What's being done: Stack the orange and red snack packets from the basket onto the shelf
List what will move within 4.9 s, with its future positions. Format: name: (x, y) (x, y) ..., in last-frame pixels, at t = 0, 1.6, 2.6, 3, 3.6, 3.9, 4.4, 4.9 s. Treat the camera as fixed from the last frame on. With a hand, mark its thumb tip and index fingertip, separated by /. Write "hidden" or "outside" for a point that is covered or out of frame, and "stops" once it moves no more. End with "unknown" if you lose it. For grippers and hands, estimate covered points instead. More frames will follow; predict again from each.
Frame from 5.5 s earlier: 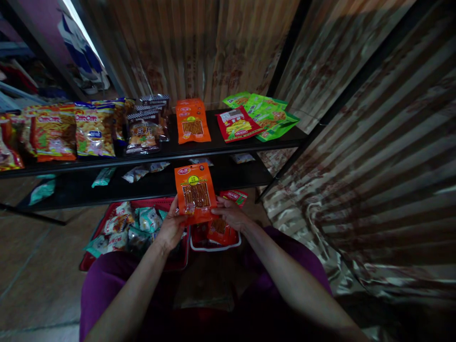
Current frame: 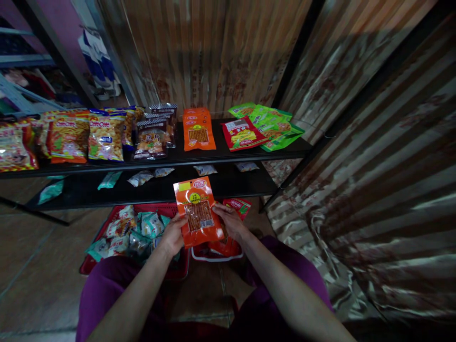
orange snack stick packet: (197, 211) (195, 217) (210, 208) (212, 184) (210, 170) (211, 174) (202, 118) (199, 127)
left hand: (191, 217)/(189, 212) (194, 227)/(197, 215) (199, 227)/(203, 220) (200, 198)/(202, 197) (202, 183)/(204, 183) (202, 188)/(203, 187) (196, 133)/(196, 131) unknown
right hand: (211, 208)/(212, 207) (188, 259)/(196, 221) (225, 225)/(218, 216) (223, 200)/(218, 191) (221, 179)/(218, 175) (222, 183)/(219, 179) (212, 130)/(213, 128) (206, 136)/(207, 131)

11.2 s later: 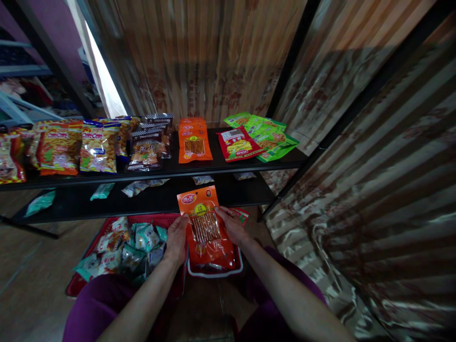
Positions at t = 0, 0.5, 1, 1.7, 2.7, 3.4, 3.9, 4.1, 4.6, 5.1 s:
orange snack stick packet: (204, 223) (205, 224) (207, 218) (200, 214) (199, 202) (198, 206) (198, 210) (198, 210) (188, 211) (200, 225)
left hand: (191, 215)/(190, 217) (190, 208)/(190, 212) (193, 214)/(192, 216) (189, 215)/(189, 213) (195, 230)/(191, 221) (192, 231)/(189, 223) (181, 204)/(178, 207) (179, 212)/(174, 211) (195, 226)/(195, 221) (192, 229)/(197, 228)
right hand: (215, 209)/(215, 212) (218, 211)/(216, 213) (220, 205)/(220, 207) (218, 214)/(215, 213) (218, 221)/(212, 208) (217, 231)/(211, 211) (220, 232)/(212, 213) (220, 229)/(212, 211) (202, 260)/(193, 240) (217, 215)/(214, 210)

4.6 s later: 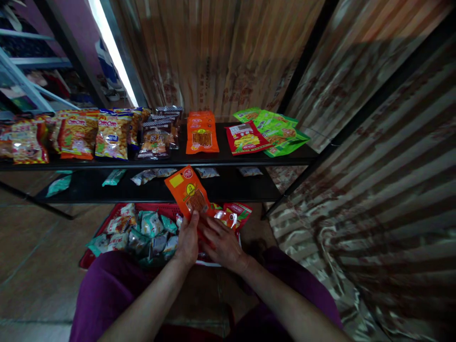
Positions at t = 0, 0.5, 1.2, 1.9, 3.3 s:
orange snack stick packet: (192, 198) (203, 212) (202, 214) (201, 210) (205, 207)
left hand: (198, 211)/(199, 208) (196, 214)/(200, 214) (189, 198)/(189, 195) (186, 197)/(186, 195) (194, 202)/(193, 194)
right hand: (204, 243)/(196, 223) (220, 203)/(218, 200) (217, 206)/(217, 203) (217, 210)/(213, 203) (219, 205)/(217, 201)

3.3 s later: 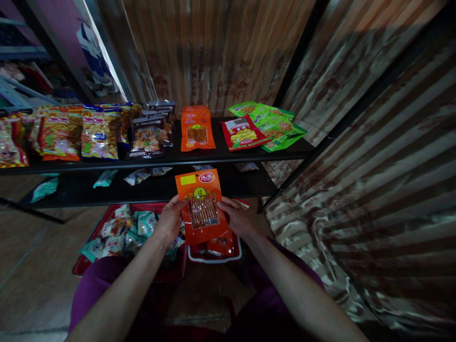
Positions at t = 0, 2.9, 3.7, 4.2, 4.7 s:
orange snack stick packet: (202, 206) (195, 126) (199, 132) stops
left hand: (190, 202)/(189, 193) (184, 136)/(187, 136) (187, 139)/(188, 136) (190, 134)/(185, 131) (191, 135)/(184, 129)
right hand: (216, 204)/(215, 199) (210, 134)/(211, 133) (212, 139)/(214, 132) (208, 126)/(212, 120) (205, 126)/(208, 119)

